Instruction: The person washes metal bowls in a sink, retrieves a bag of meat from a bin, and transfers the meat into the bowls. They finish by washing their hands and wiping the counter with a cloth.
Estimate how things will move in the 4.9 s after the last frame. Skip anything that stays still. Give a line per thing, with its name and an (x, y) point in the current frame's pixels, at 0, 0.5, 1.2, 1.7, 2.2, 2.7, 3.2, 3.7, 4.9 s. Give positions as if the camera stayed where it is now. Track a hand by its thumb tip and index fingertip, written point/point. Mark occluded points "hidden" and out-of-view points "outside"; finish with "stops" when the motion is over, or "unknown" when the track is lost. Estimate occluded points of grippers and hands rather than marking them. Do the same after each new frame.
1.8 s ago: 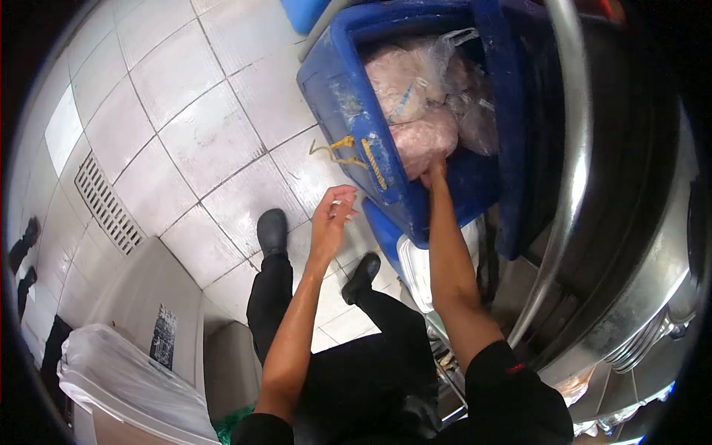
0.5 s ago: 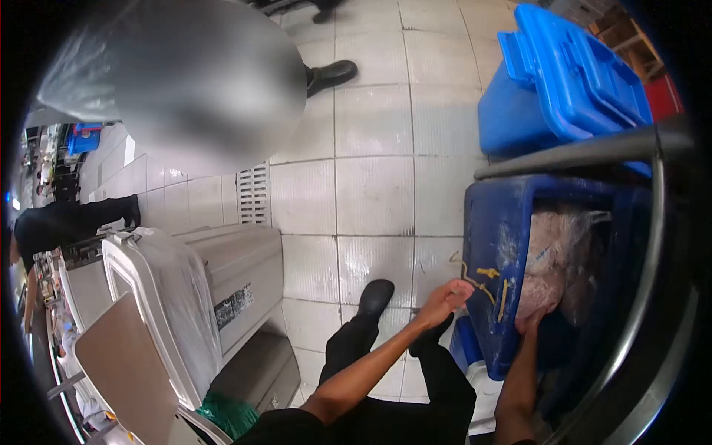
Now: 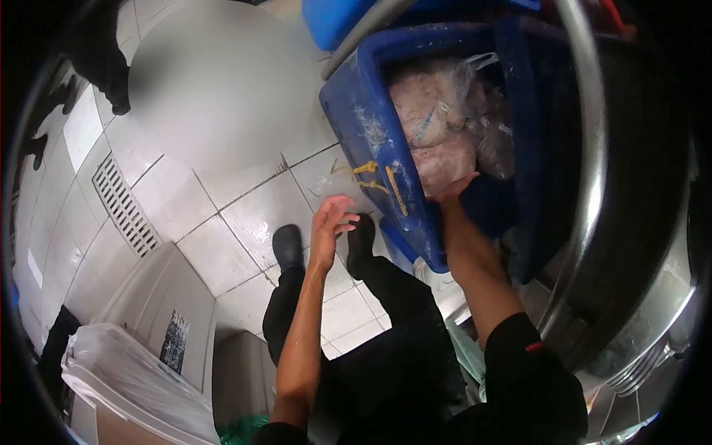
clear plastic bag of raw meat: (445, 165) (450, 161) (470, 173) (436, 320) outside outside (571, 388) stops
left hand: (340, 200)/(350, 197) (311, 198)/(324, 197) (340, 200)/(352, 197) (348, 288)/(376, 263) (416, 429)/(415, 419) (543, 429)/(539, 429) (582, 384)/(578, 374) (583, 379)/(586, 376) (581, 377)/(586, 371)
right hand: (477, 170)/(450, 154) (472, 164)/(455, 153) (459, 199)/(464, 203) (457, 410)/(453, 411) outside outside (581, 383)/(583, 381) (580, 386)/(581, 383) (575, 388)/(575, 387)

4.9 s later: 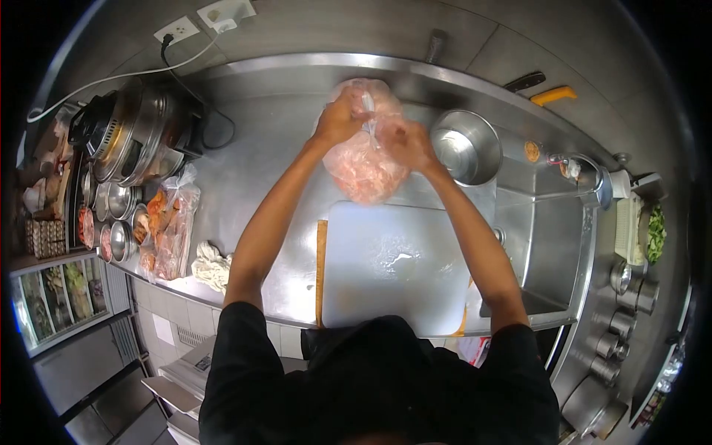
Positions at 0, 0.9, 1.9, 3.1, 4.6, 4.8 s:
left hand: (370, 110)/(362, 96) (363, 136)/(366, 129) (373, 149)/(376, 138) (352, 167)/(358, 152) (346, 130)/(340, 120) (366, 111)/(370, 90)
right hand: (381, 132)/(382, 129) (393, 116)/(395, 110) (398, 120)/(394, 98) (390, 184)/(394, 167) (399, 116)/(398, 107) (376, 138)/(378, 125)

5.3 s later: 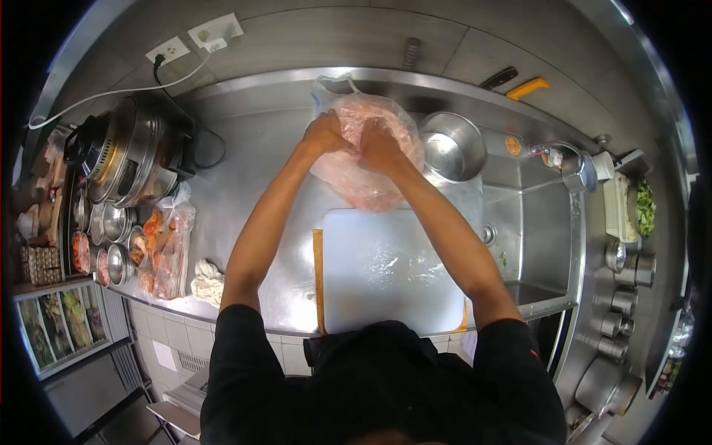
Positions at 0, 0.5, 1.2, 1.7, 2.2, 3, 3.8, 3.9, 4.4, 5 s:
handful of raw meat pieces: hidden (357, 125) (352, 136) (439, 51) (443, 152) (443, 152) (443, 152) (443, 152) (443, 152) hidden
handful of raw meat pieces: hidden hidden hidden hidden hidden (356, 158) (360, 147) (364, 138) (494, 82) (449, 153)
left hand: (347, 143)/(335, 116) (349, 151)/(339, 110) (354, 156)/(349, 117) (472, 74)/(461, 22) (424, 124)/(431, 109) (343, 182)/(334, 155) (357, 175)/(356, 135) (363, 166)/(360, 123) (490, 108)/(486, 77) (343, 149)/(335, 147)
right hand: (362, 152)/(372, 131) (358, 148)/(367, 108) (352, 155)/(362, 118) (455, 83)/(458, 70) (466, 147)/(460, 133) (377, 183)/(374, 162) (362, 174)/(375, 136) (366, 167)/(374, 125) (488, 103)/(483, 83) (355, 171)/(353, 153)

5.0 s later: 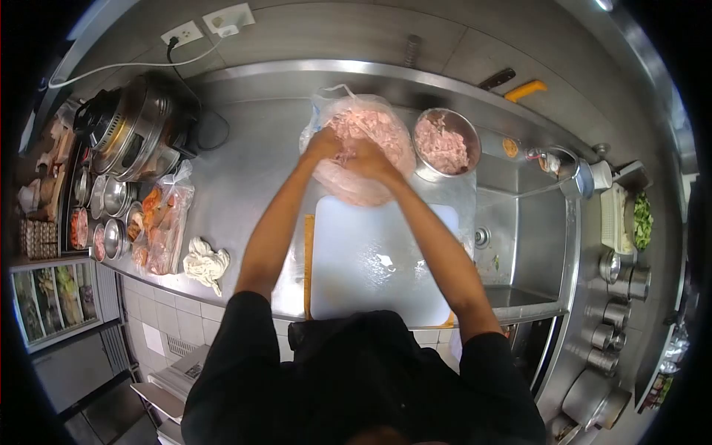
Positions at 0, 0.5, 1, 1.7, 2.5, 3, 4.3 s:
handful of raw meat pieces: hidden (353, 123) (351, 114) (331, 152) (330, 167) (334, 176) (400, 66)
left hand: (341, 138)/(333, 136) (353, 126)/(335, 109) (353, 132)/(345, 102) (331, 164)/(330, 142) (337, 155)/(320, 155) (337, 180)/(331, 181) (412, 41)/(400, 28)
right hand: (349, 157)/(349, 140) (350, 138)/(370, 115) (359, 132)/(371, 113) (347, 155)/(347, 147) (360, 186)/(359, 186) (353, 188)/(361, 182) (416, 39)/(404, 34)

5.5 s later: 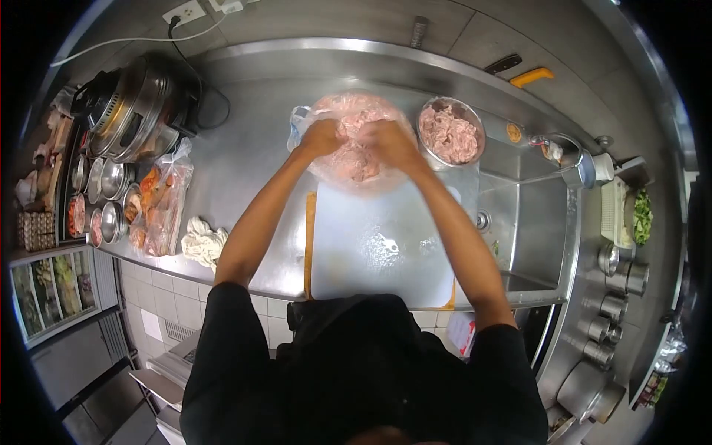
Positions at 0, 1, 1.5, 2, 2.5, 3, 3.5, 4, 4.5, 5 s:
handful of raw meat pieces: hidden (340, 151) (352, 154) (345, 104) (477, 80) (442, 121) hidden hidden hidden hidden
handful of raw meat pieces: hidden hidden hidden hidden hidden hidden hidden (346, 152) (353, 150) (353, 120)
left hand: (345, 139)/(341, 133) (348, 138)/(327, 120) (350, 138)/(333, 137) (356, 100)/(347, 96) (498, 84)/(486, 76) (440, 150)/(436, 148) (419, 113)/(424, 109) (340, 177)/(333, 139) (346, 163)/(343, 142) (349, 136)/(354, 104)
right hand: (372, 144)/(372, 141) (346, 164)/(360, 141) (351, 155)/(359, 145) (353, 120)/(353, 111) (475, 91)/(473, 79) (446, 131)/(443, 126) (454, 110)/(451, 103) (347, 171)/(360, 146) (343, 167)/(352, 142) (348, 141)/(346, 115)

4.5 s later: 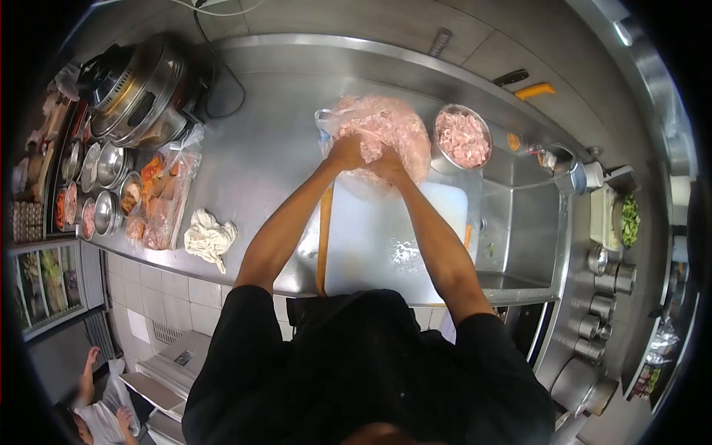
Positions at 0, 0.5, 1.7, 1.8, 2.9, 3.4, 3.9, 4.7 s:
handful of raw meat pieces: (370, 149) (388, 118) (469, 138) hidden hidden hidden hidden hidden
left hand: (364, 161)/(360, 140) (388, 133)/(393, 103) (456, 141)/(449, 139) (418, 137)/(406, 137) (490, 130)/(476, 123) (553, 168)/(548, 168) (557, 181)/(555, 177) (555, 176)/(552, 173)
right hand: (363, 164)/(370, 141) (383, 137)/(382, 113) (482, 137)/(479, 130) (479, 141)/(474, 130) (547, 199)/(543, 194) (552, 165)/(549, 163) (559, 170)/(555, 169) (541, 167)/(537, 163)

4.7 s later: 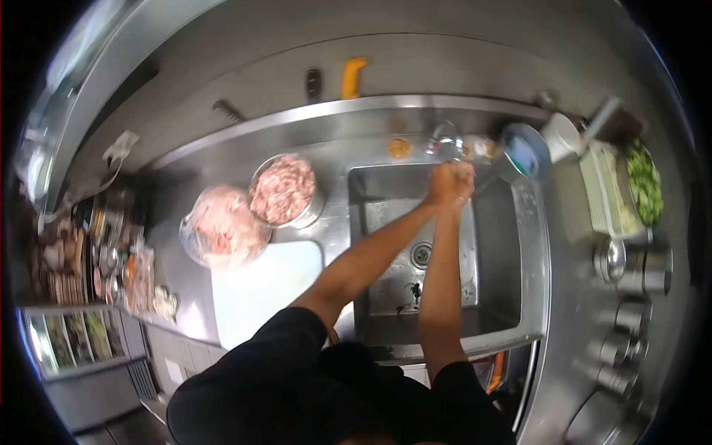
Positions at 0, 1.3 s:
deep round metal bowl: (286, 191) (203, 319)
left hand: (460, 171)/(459, 168) (170, 310)/(176, 311)
right hand: (456, 163)/(448, 160) (225, 326)/(221, 317)

